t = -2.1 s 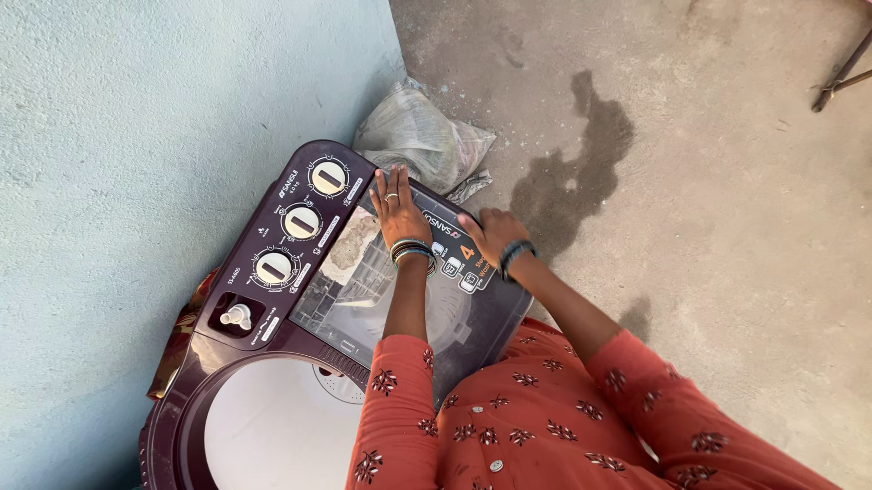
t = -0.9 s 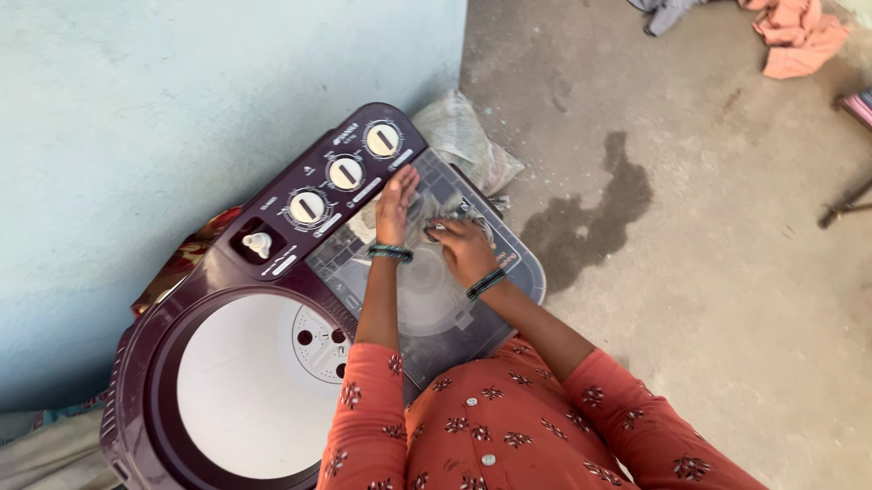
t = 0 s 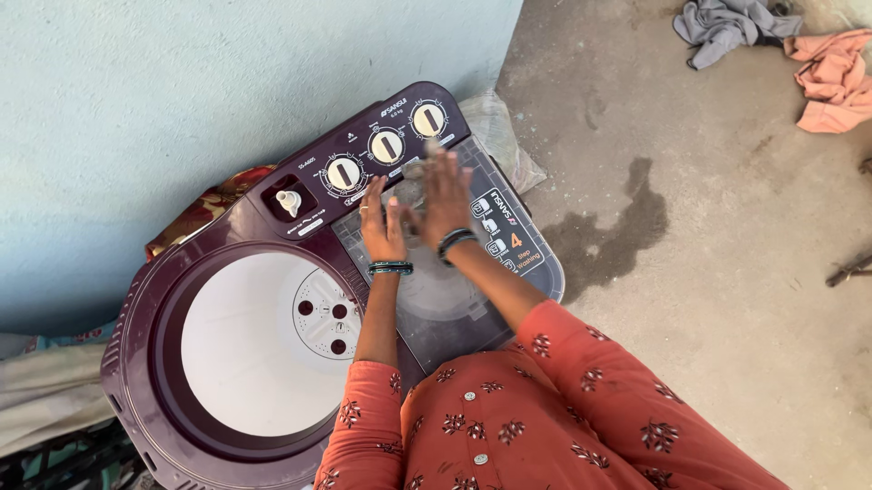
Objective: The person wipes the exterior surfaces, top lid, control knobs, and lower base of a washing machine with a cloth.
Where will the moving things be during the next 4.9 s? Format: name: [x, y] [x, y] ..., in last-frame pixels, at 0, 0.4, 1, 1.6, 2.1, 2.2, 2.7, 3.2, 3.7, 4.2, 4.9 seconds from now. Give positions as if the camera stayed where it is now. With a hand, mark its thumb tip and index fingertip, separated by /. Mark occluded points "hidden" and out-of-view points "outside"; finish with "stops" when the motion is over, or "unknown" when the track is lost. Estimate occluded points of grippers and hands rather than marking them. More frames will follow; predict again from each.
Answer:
small grey-beige wiping cloth: [420, 174] [377, 226] [447, 200] [436, 159] [444, 102] [433, 87] [337, 151] [412, 110] [407, 117] [379, 94] [387, 96]
left hand: [391, 197]/[382, 177] [359, 211]/[353, 202] [388, 216]/[358, 191] [385, 212]/[358, 188] [400, 208]/[379, 179] [400, 208]/[379, 178] [407, 217]/[392, 192] [397, 206]/[371, 180] [395, 204]/[369, 177] [396, 209]/[372, 180] [391, 212]/[361, 179]
right hand: [410, 209]/[433, 165] [397, 265]/[375, 229] [453, 186]/[456, 155] [436, 187]/[423, 152] [468, 111]/[442, 89] [460, 95]/[433, 80] [287, 168]/[262, 167] [424, 95]/[406, 86] [410, 160]/[409, 122] [364, 154]/[392, 82] [370, 156]/[400, 86]

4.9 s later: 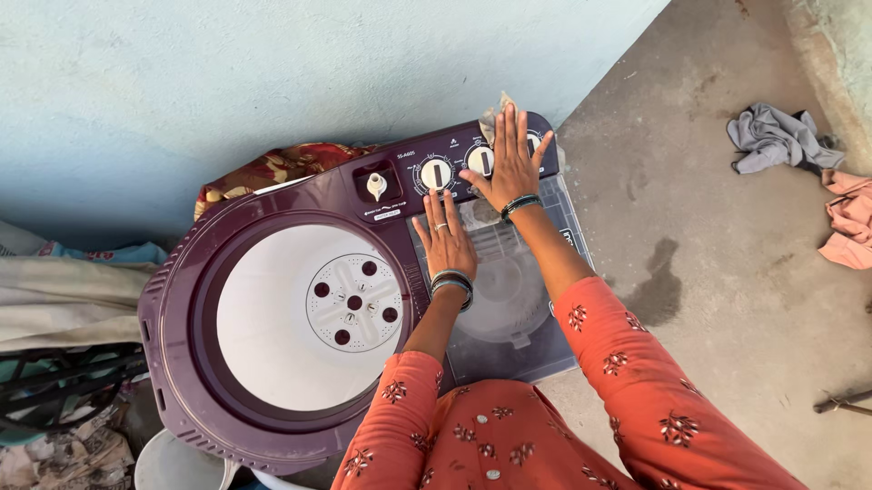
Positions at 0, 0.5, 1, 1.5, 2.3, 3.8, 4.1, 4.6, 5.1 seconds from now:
small grey-beige wiping cloth: [492, 122] [466, 178] [460, 136] [452, 191] [433, 173] [438, 182] [435, 170] [422, 180] [447, 187]
left hand: [460, 232]/[443, 194] [436, 225]/[420, 195] [436, 223]/[420, 197] [431, 225]/[418, 195] [429, 224]/[417, 192] stops
right hand: [458, 174]/[505, 117] [462, 212]/[468, 179] [450, 188]/[453, 146] [450, 212]/[459, 177] [432, 181]/[434, 161] [442, 190]/[452, 183] [423, 172]/[449, 148] [427, 191]/[422, 179] [453, 166]/[449, 158]

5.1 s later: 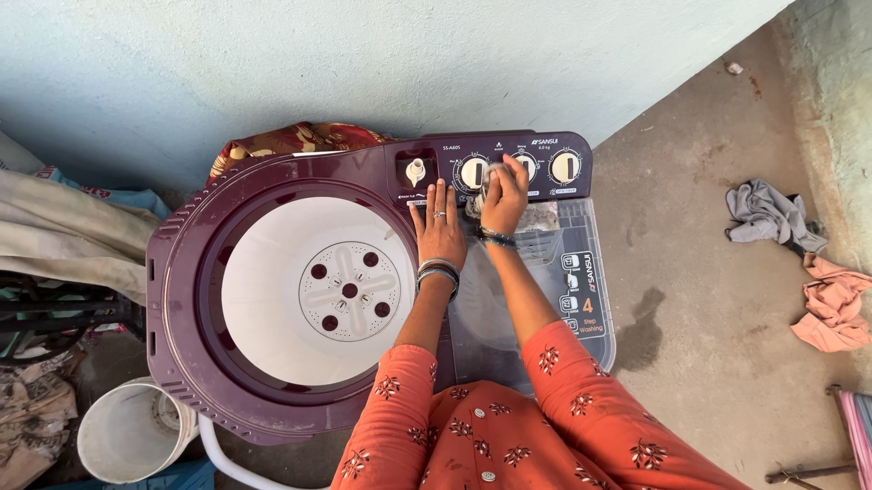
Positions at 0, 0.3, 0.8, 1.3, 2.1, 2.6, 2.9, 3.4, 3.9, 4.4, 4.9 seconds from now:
small grey-beige wiping cloth: [484, 191] [485, 184] [485, 183] [485, 199] [472, 175] [471, 174] [474, 178] [473, 174] [505, 206] [519, 169] [519, 172]
right hand: [495, 172]/[493, 164] [487, 182]/[487, 166] [487, 186]/[487, 165] [480, 199]/[484, 185] [455, 191]/[471, 171] [444, 195]/[472, 170] [443, 202]/[473, 176] [445, 196]/[477, 166] [502, 206]/[527, 183] [482, 189]/[522, 164] [488, 193]/[518, 164]

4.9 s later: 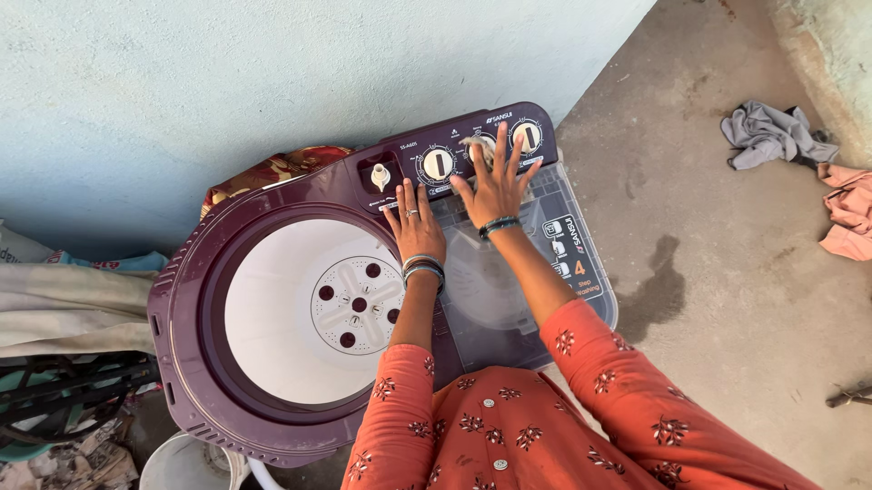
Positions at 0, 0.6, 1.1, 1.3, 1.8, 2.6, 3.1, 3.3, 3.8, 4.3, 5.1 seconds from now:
small grey-beige wiping cloth: [477, 150] [487, 171] [495, 163] [490, 166] [490, 157] [494, 171] [485, 175] stops
right hand: [452, 179]/[476, 142] [469, 178]/[488, 135] [472, 181]/[495, 140] [478, 175]/[488, 137] [488, 172]/[486, 135] [481, 189]/[487, 167] [459, 197]/[475, 174] stops

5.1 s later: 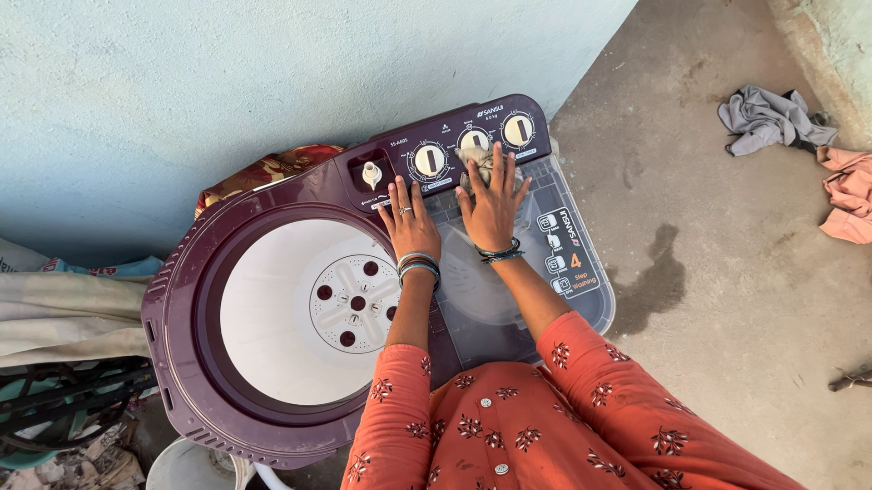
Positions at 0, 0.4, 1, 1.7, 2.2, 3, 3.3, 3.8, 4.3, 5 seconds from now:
left hand: [421, 215]/[412, 183] [420, 214]/[411, 182] [420, 214]/[411, 182] [415, 223]/[410, 183] [414, 225]/[411, 183] [415, 225]/[411, 185] [415, 223]/[411, 185] [431, 219]/[430, 189] [431, 223]/[427, 201] [428, 232]/[435, 205]
right hand: [457, 191]/[468, 164] [456, 191]/[469, 161] [465, 187]/[482, 162] [469, 189]/[486, 161] [477, 166]/[483, 164] [468, 163]/[480, 159] stops

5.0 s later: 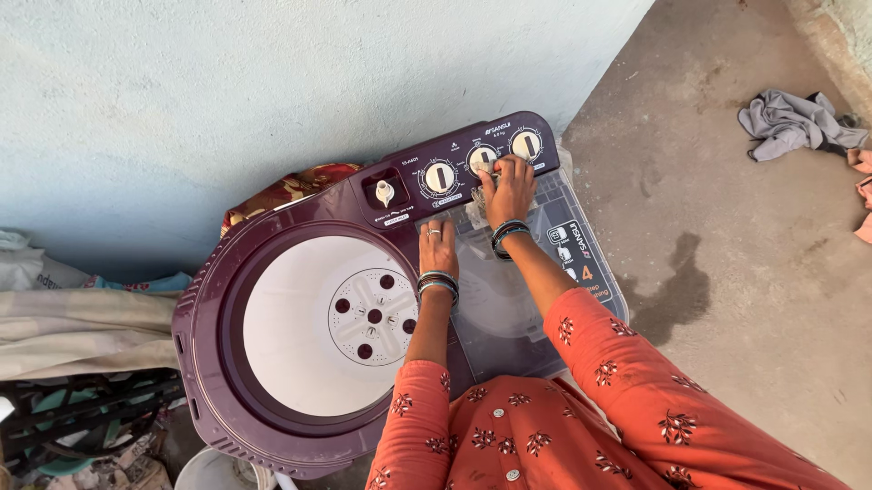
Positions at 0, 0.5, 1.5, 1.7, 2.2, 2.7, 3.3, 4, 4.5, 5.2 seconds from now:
small grey-beige wiping cloth: [486, 177] [490, 184] [535, 157] [539, 164] [541, 150] [541, 149] [533, 143] [533, 141] [540, 151] [533, 147]
left hand: [442, 245]/[449, 219] [441, 249]/[447, 214] [478, 221]/[466, 194] [481, 220]/[471, 192] [461, 233]/[477, 186] [468, 236]/[489, 194] [482, 221]/[476, 200] stops
right hand: [480, 175]/[495, 168] [484, 181]/[496, 171] [527, 161]/[545, 150] [534, 152]/[545, 149] [534, 146]/[548, 142] [532, 145]/[547, 142] [530, 138]/[546, 138] [529, 141]/[545, 140] [535, 152]/[549, 141] [533, 128]/[549, 137]

